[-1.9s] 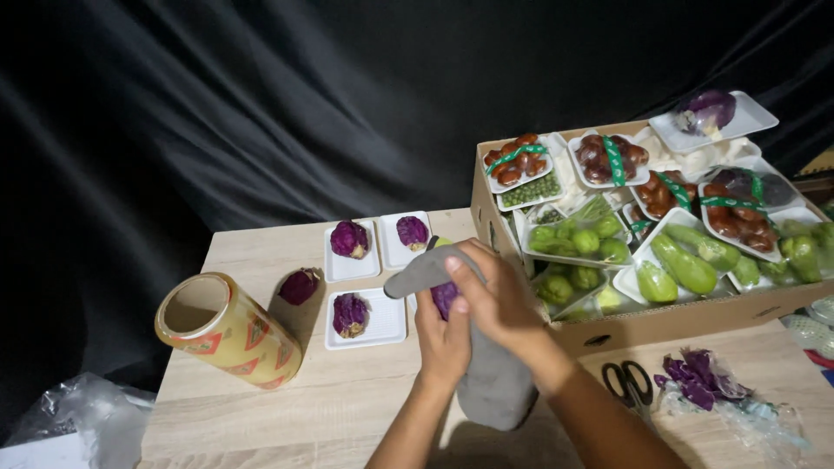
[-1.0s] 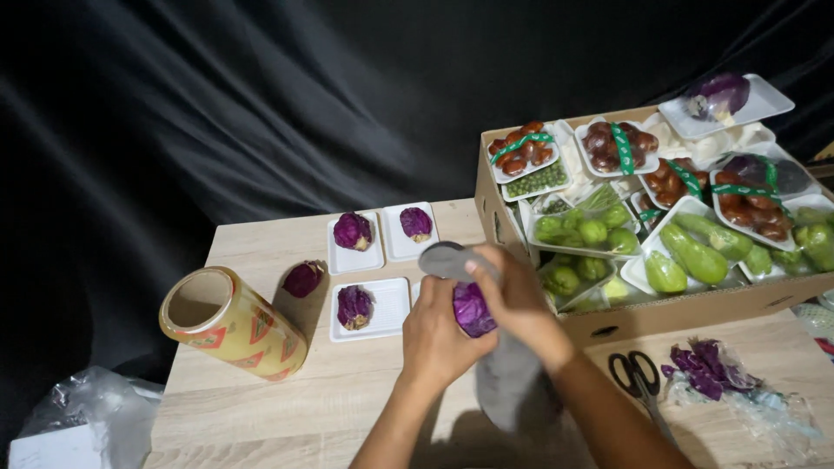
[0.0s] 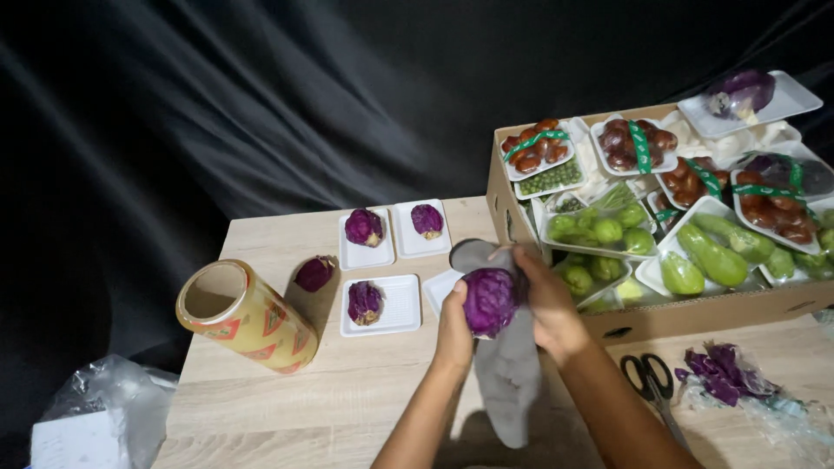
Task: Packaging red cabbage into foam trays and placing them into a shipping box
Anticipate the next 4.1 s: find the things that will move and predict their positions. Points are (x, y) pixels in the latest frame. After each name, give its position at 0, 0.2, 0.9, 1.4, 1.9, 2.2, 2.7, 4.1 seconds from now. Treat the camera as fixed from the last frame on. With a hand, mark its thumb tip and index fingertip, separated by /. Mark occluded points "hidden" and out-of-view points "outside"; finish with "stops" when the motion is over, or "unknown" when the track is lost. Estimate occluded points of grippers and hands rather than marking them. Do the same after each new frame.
gray cloth: (506, 352) (507, 350) (488, 257) (500, 308) (508, 349) (505, 330) (482, 344) (492, 413)
small red cabbage: (489, 301) (498, 297) (458, 281) (467, 270) (478, 277) (471, 276) (456, 308) (396, 291)
left hand: (468, 277)/(489, 277) (472, 273)/(488, 289) (436, 268)/(468, 270) (464, 277)/(461, 274) (464, 292)/(481, 273) (447, 288)/(471, 285) (462, 314)/(465, 295) (405, 304)/(387, 274)
right hand: (513, 248)/(494, 246) (528, 245)/(515, 243) (479, 300)/(475, 265) (507, 270)/(494, 247) (513, 240)/(488, 239) (519, 254)/(494, 239) (477, 293)/(464, 283) (484, 380)/(473, 381)

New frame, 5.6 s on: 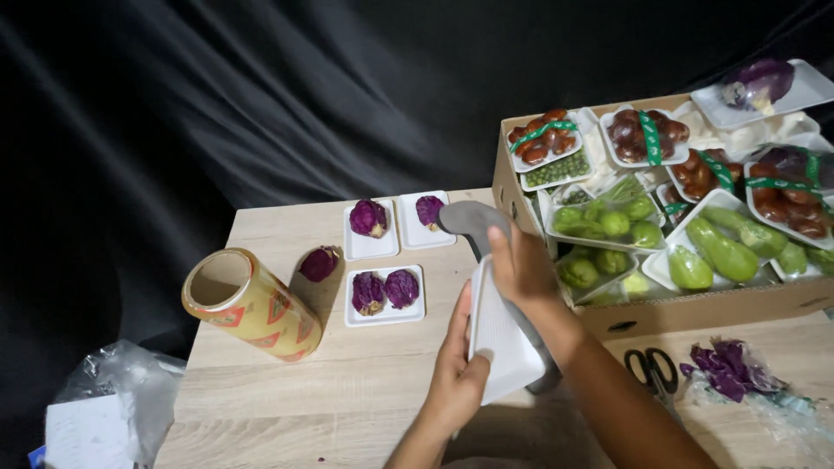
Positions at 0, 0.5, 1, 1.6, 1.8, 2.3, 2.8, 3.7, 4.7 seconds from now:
gray cloth: (477, 228) (525, 229) (468, 281) (445, 411) (458, 402) (489, 394) (525, 379) hidden hidden
white foam tray: (502, 336) (461, 309) (454, 252) (443, 223) (460, 266) (469, 279) (467, 275) hidden hidden
large red cabbage: (761, 83) (761, 83) (761, 83) (761, 83) (761, 83) (761, 83) (761, 83) (766, 82) (821, 65)
white foam tray: (766, 96) (766, 96) (766, 96) (766, 96) (766, 96) (766, 96) (766, 96) (792, 86) outside
clear plastic wrap piece: (764, 91) (764, 91) (764, 91) (764, 91) (764, 91) (764, 91) (764, 91) (773, 88) (817, 57)
left hand: (487, 353)/(465, 283) (446, 342)/(420, 278) (458, 280)/(430, 244) (416, 240)/(410, 224) (434, 277)/(432, 265) (449, 289)/(445, 292) (447, 283)/(431, 274) (734, 144)/(747, 109) (705, 53)/(716, 62)
right hand: (493, 231)/(488, 228) (541, 216)/(547, 184) (473, 308)/(462, 272) (478, 389)/(460, 387) (493, 378)/(475, 377) (518, 374)/(503, 371) (550, 365)/(556, 361) (758, 100)/(757, 108) outside/(833, 69)

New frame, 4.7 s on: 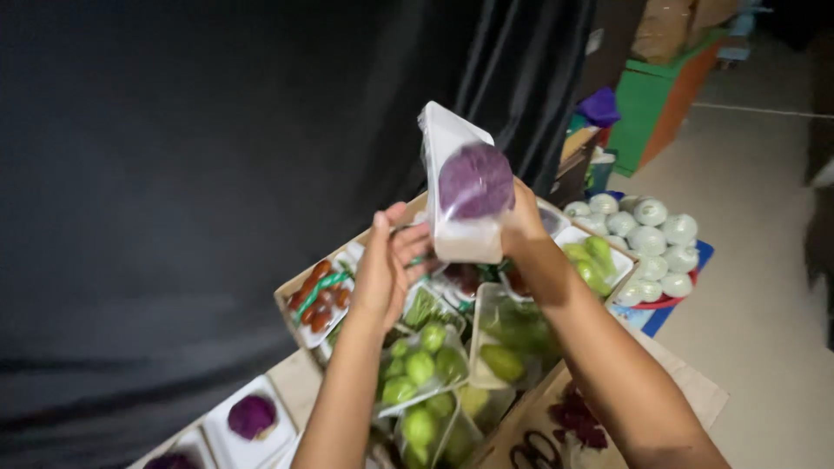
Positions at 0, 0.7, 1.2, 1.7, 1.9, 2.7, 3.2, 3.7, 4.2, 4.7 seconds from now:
large red cabbage: (474, 182) (226, 468) outside outside outside outside outside outside outside outside
white foam tray: (460, 185) (256, 464) outside outside outside outside outside outside outside outside
clear plastic wrap piece: (465, 184) (244, 467) outside outside outside outside outside outside outside outside
left hand: (382, 219)/(403, 209) outside/(252, 412) outside outside outside outside outside outside outside outside
right hand: (493, 182)/(485, 178) outside outside outside outside (396, 463)/(372, 459) outside/(373, 454) outside/(372, 462) outside outside

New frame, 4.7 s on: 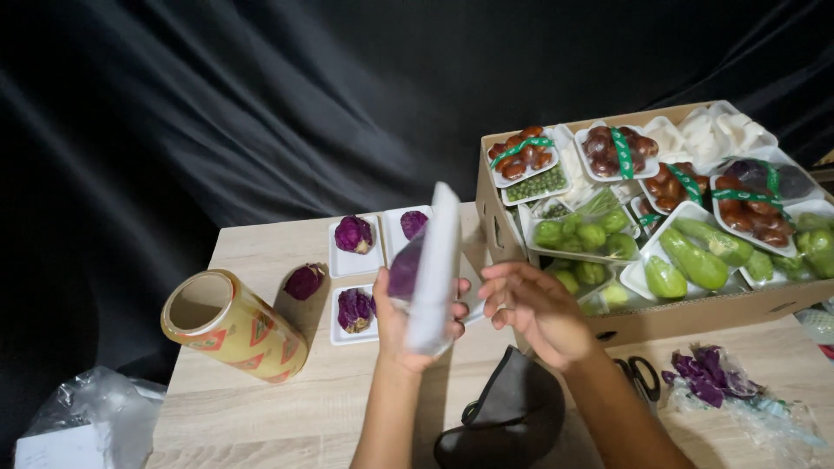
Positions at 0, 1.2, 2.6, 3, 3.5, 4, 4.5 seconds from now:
large red cabbage: (407, 271) (440, 283) (450, 281) (439, 265) (427, 229) (423, 218) (427, 221)
white foam tray: (434, 270) (463, 285) (468, 285) (451, 262) (442, 231) (440, 216) (443, 219)
clear plastic wrap piece: (430, 274) (459, 284) (466, 281) (456, 270) (469, 238) (470, 228) (479, 224)
left hand: (385, 269)/(448, 269) (413, 271)/(459, 278) (424, 274)/(449, 267) (408, 258)/(432, 254) (399, 217)/(417, 216) (395, 207)/(420, 204) (399, 209)/(423, 208)
right hand: (512, 279)/(487, 270) (525, 247)/(518, 246) (488, 276)/(471, 261) (489, 291)/(483, 267) (521, 258)/(514, 256) (533, 259)/(521, 249) (550, 249)/(548, 230)

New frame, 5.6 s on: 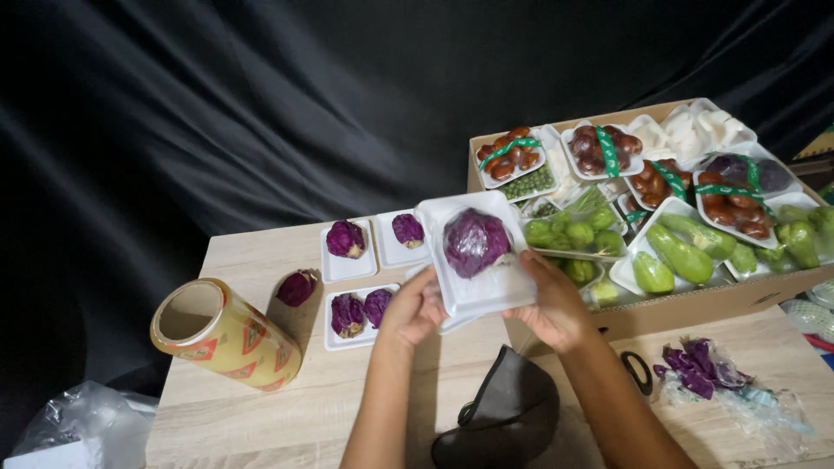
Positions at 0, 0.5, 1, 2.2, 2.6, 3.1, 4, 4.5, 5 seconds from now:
gray cloth: (506, 410) (506, 410) (506, 410) (506, 410) (506, 410) (506, 410) (506, 410) (485, 423) (521, 398)
large red cabbage: (476, 242) (447, 344) (453, 353) (432, 339) (418, 320) (400, 292) (423, 370) (418, 369) (440, 337)
white foam tray: (476, 254) (444, 353) (432, 339) (436, 398) (399, 336) (395, 307) (472, 387) (413, 400) (413, 400)
clear plastic wrap piece: (472, 250) (407, 293) (456, 343) (431, 329) (426, 320) (504, 391) (781, 403) (733, 378) (733, 378)
left hand: (434, 262)/(435, 273) (382, 206)/(384, 214) (521, 374)/(519, 357) (393, 316)/(419, 308) (384, 317)/(381, 304) (361, 293)/(386, 281) (422, 367)/(396, 338) (435, 391)/(398, 349) (436, 356)/(430, 317)
right hand: (521, 250)/(506, 256) (495, 330)/(486, 318) (477, 346)/(468, 337) (459, 283)/(453, 283) (459, 285)/(456, 302) (506, 327)/(501, 328) (747, 354)/(766, 345) (519, 410)/(518, 390) (574, 315)/(603, 272)

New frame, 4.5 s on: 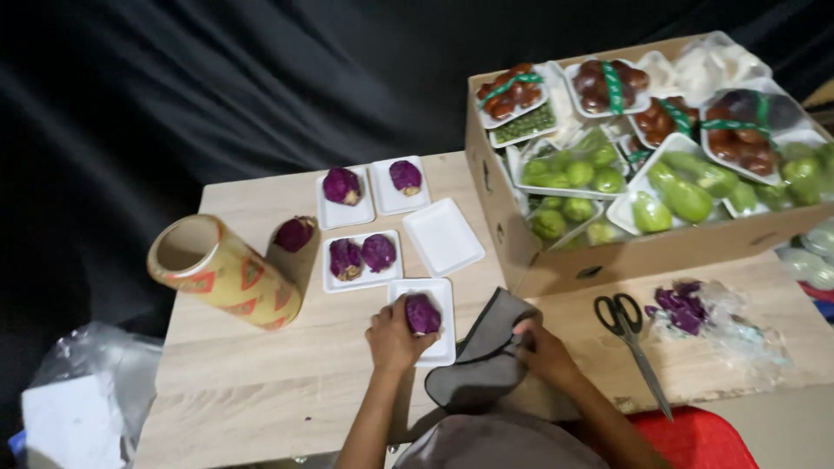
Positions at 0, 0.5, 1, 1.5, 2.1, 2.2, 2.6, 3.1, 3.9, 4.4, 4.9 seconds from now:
gray cloth: (487, 354) (536, 275) (499, 310) (506, 265) (534, 276) (538, 221) (486, 182) (506, 243) (501, 257) (513, 268) (507, 238)
large red cabbage: (421, 314) (444, 275) (454, 261) (458, 246) (480, 254) (478, 240) (455, 250) (458, 239) (417, 212) (466, 248) (453, 247)
left hand: (438, 334)/(402, 295) (441, 293)/(434, 257) (485, 272)/(453, 226) (488, 275)/(439, 225) (497, 286)/(455, 228) (484, 265)/(453, 216) (482, 272)/(444, 218) (444, 237)/(438, 207) (395, 207)/(409, 190) (488, 262)/(454, 203) (484, 265)/(432, 208)
right hand: (519, 352)/(518, 334) (580, 248)/(612, 204) (461, 222)/(443, 199) (483, 187)/(468, 192) (503, 251)/(493, 217) (523, 267)/(503, 210) (480, 232)/(480, 204) (508, 187)/(505, 167) (549, 230)/(551, 210) (478, 191)/(463, 183) (478, 205)/(468, 185)

